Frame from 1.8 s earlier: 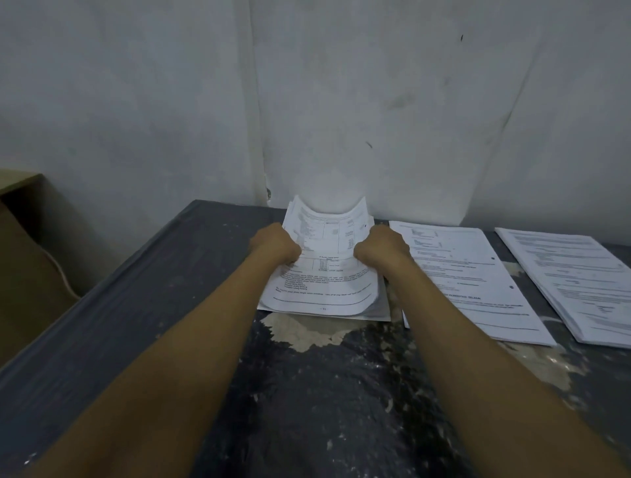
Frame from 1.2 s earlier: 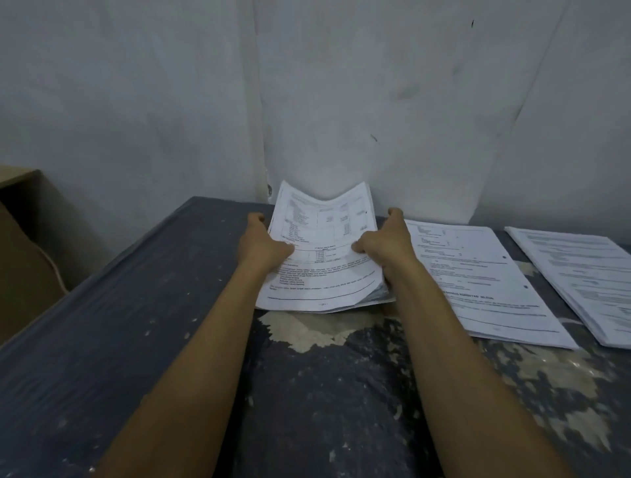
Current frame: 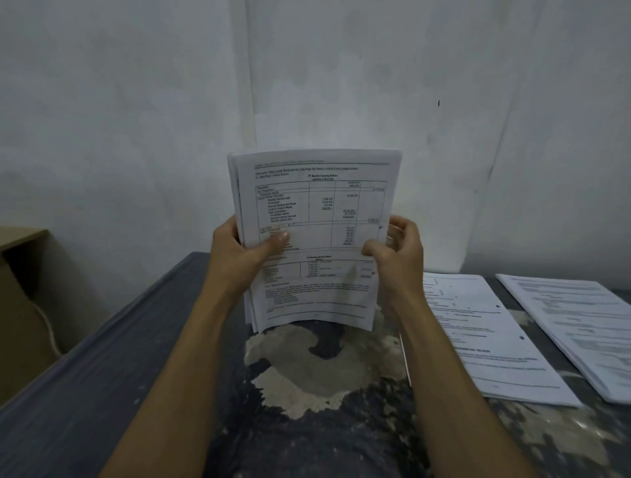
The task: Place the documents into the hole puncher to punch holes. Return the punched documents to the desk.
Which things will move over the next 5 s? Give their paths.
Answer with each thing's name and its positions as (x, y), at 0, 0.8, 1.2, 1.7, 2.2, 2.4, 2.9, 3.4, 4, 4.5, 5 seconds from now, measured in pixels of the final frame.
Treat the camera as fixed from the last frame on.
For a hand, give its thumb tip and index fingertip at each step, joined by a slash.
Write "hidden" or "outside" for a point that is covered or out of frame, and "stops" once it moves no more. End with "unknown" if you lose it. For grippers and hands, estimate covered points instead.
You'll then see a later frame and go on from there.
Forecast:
paper stack with printed tables on top: (315, 240) (310, 242) (307, 242) (301, 242) (332, 245) (370, 259) (469, 315) (459, 335) (471, 287) (482, 228) (477, 246)
stack of punched text documents: (475, 333) (475, 333) (475, 333) (475, 333) (475, 333) (475, 333) (475, 333) (472, 374) (505, 363) outside outside
left hand: (289, 235)/(276, 217) (290, 234)/(281, 219) (285, 223)/(274, 209) (285, 223)/(274, 207) (297, 212)/(285, 202) (324, 237)/(320, 226) (425, 295)/(431, 291) (426, 311)/(419, 299) (431, 282)/(416, 271) (440, 225)/(414, 198) (427, 208)/(416, 203)
right hand: (360, 246)/(377, 225) (354, 236)/(368, 213) (364, 218)/(393, 190) (344, 190)/(364, 113) (359, 235)/(366, 225) (395, 247)/(403, 238) (510, 300)/(513, 295) (504, 318)/(504, 307) (514, 283)/(532, 252) (537, 235)/(551, 215) (525, 236)/(537, 221)

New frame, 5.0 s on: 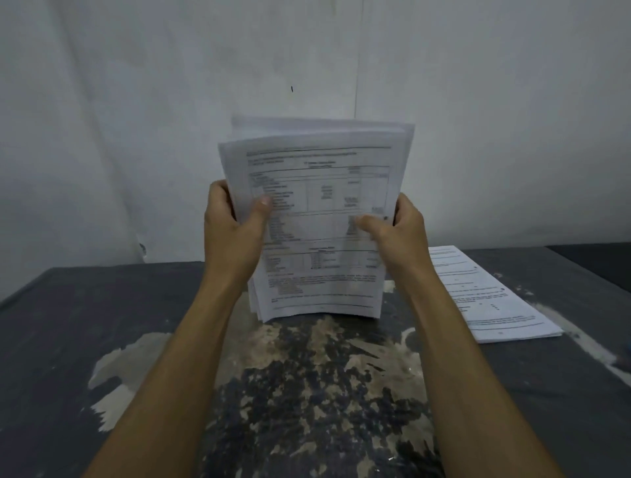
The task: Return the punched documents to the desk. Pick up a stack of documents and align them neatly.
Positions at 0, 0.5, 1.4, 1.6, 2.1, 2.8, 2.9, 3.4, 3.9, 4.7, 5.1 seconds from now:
paper stack with printed tables on top: (317, 227) (331, 230) (453, 290) (445, 300) (446, 303) (446, 304) (448, 305) (433, 264) (415, 200) (406, 214) (402, 212)
stack of printed text documents: (481, 295) (481, 295) (481, 295) (481, 295) (485, 333) (502, 348) (504, 349) hidden hidden hidden hidden
left hand: (262, 193)/(251, 189) (280, 207)/(280, 208) (409, 273)/(405, 271) (407, 280)/(382, 267) (408, 279)/(402, 269) (419, 282)/(406, 272) (420, 282)/(402, 263) (410, 253)/(396, 227) (389, 200)/(375, 172) (374, 196)/(364, 187) (367, 199)/(358, 192)
right hand: (358, 213)/(367, 198) (377, 225)/(378, 219) (486, 263)/(493, 264) (481, 280)/(489, 279) (478, 285)/(486, 283) (474, 292)/(487, 285) (472, 294)/(488, 286) (460, 265)/(464, 264) (459, 206)/(461, 200) (451, 209)/(448, 208) (441, 218)/(444, 210)

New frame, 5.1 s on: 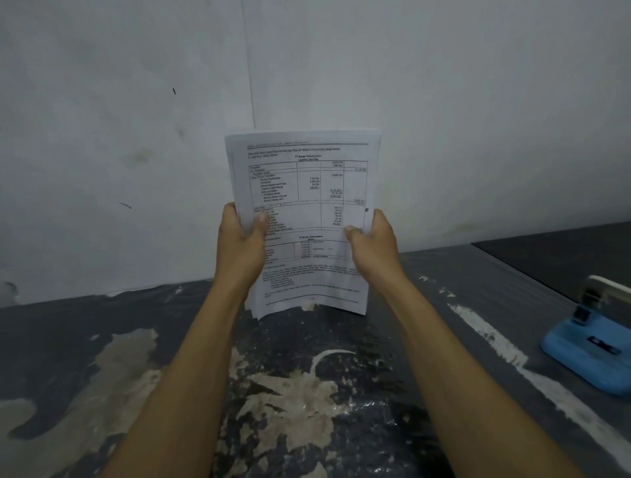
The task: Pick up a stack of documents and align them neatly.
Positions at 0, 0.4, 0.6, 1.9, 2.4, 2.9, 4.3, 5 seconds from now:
paper stack with printed tables on top: (307, 223) (308, 227) (308, 227) (312, 219) (306, 219) (300, 229) (225, 271) (171, 339)
left hand: (263, 211)/(256, 204) (260, 175)/(247, 166) (259, 175)/(248, 165) (265, 164)/(209, 119) (274, 216)/(267, 208) (277, 232)/(268, 220) (169, 263)/(170, 254) (110, 326)/(106, 317)
right hand: (349, 226)/(352, 217) (348, 206)/(375, 180) (350, 200)/(379, 169) (358, 168)/(380, 166) (346, 218)/(347, 213) (340, 242)/(341, 236) (264, 245)/(264, 251) (202, 314)/(206, 320)

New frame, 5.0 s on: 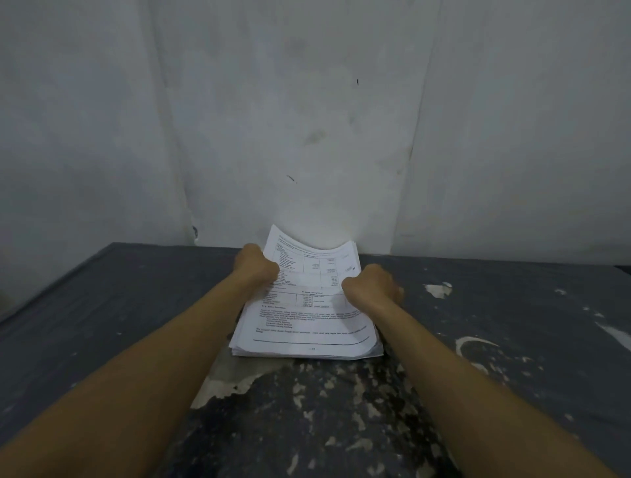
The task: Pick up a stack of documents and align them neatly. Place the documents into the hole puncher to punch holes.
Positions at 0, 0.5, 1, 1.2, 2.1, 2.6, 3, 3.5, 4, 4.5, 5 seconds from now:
blue hole puncher: outside outside outside outside outside outside outside (513, 310) (430, 296) (435, 284) (430, 297)
left hand: (274, 275)/(269, 268) (272, 274)/(265, 266) (339, 251)/(336, 237) (417, 262)/(419, 254) outside outside outside (541, 353)/(513, 305) (451, 333)/(427, 314) (507, 332)/(472, 309) outside
right hand: (350, 281)/(355, 286) (347, 285)/(361, 278) (400, 282)/(409, 287) (482, 292)/(487, 298) outside outside outside (576, 282)/(558, 290) (473, 268)/(457, 269) (538, 308)/(527, 300) outside

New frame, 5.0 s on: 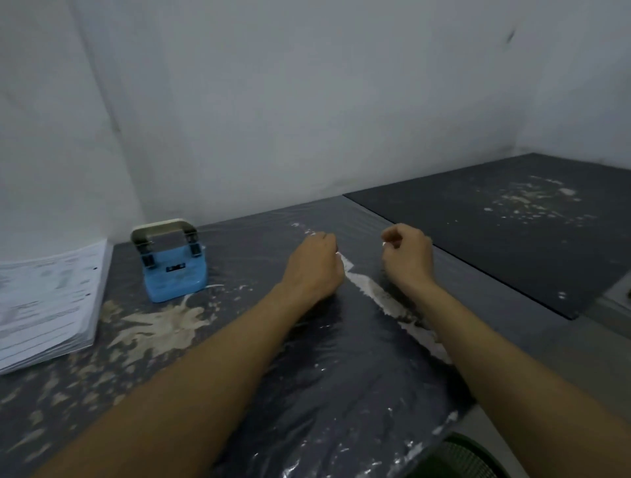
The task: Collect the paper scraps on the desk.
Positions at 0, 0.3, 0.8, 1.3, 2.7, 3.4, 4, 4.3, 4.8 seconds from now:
small white paper scraps: (394, 246) (394, 246) (394, 246) (394, 246) (334, 254) stops
left hand: (335, 252)/(330, 253) (371, 260)/(368, 262) (382, 257)/(385, 254) (369, 243)/(378, 244) (326, 232)/(352, 222) (322, 233)/(345, 224) (322, 232)/(347, 225) stops
right hand: (393, 245)/(383, 238) (426, 259)/(423, 247) (422, 261)/(411, 253) (413, 250)/(407, 254) (343, 247)/(336, 237) (403, 257)/(387, 250) (384, 256)/(376, 253) (400, 251)/(387, 246) (397, 260)/(376, 255)

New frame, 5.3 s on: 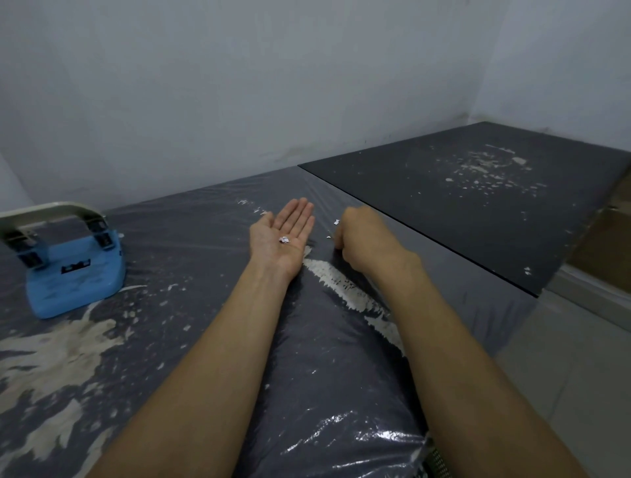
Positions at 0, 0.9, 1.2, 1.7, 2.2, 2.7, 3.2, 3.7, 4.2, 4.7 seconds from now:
small white paper scraps: (284, 239) (296, 236) (296, 237) (282, 236) (281, 238) (278, 238) (280, 239) (287, 238) (290, 239) (292, 239)
right hand: (351, 239)/(342, 236) (324, 218)/(318, 207) (309, 224)/(295, 215) (356, 207)/(343, 199) (356, 229)/(336, 216) (337, 240)/(321, 239) (338, 237)/(334, 245) (312, 218)/(307, 207) (302, 222)/(295, 217) (325, 212)/(306, 210)

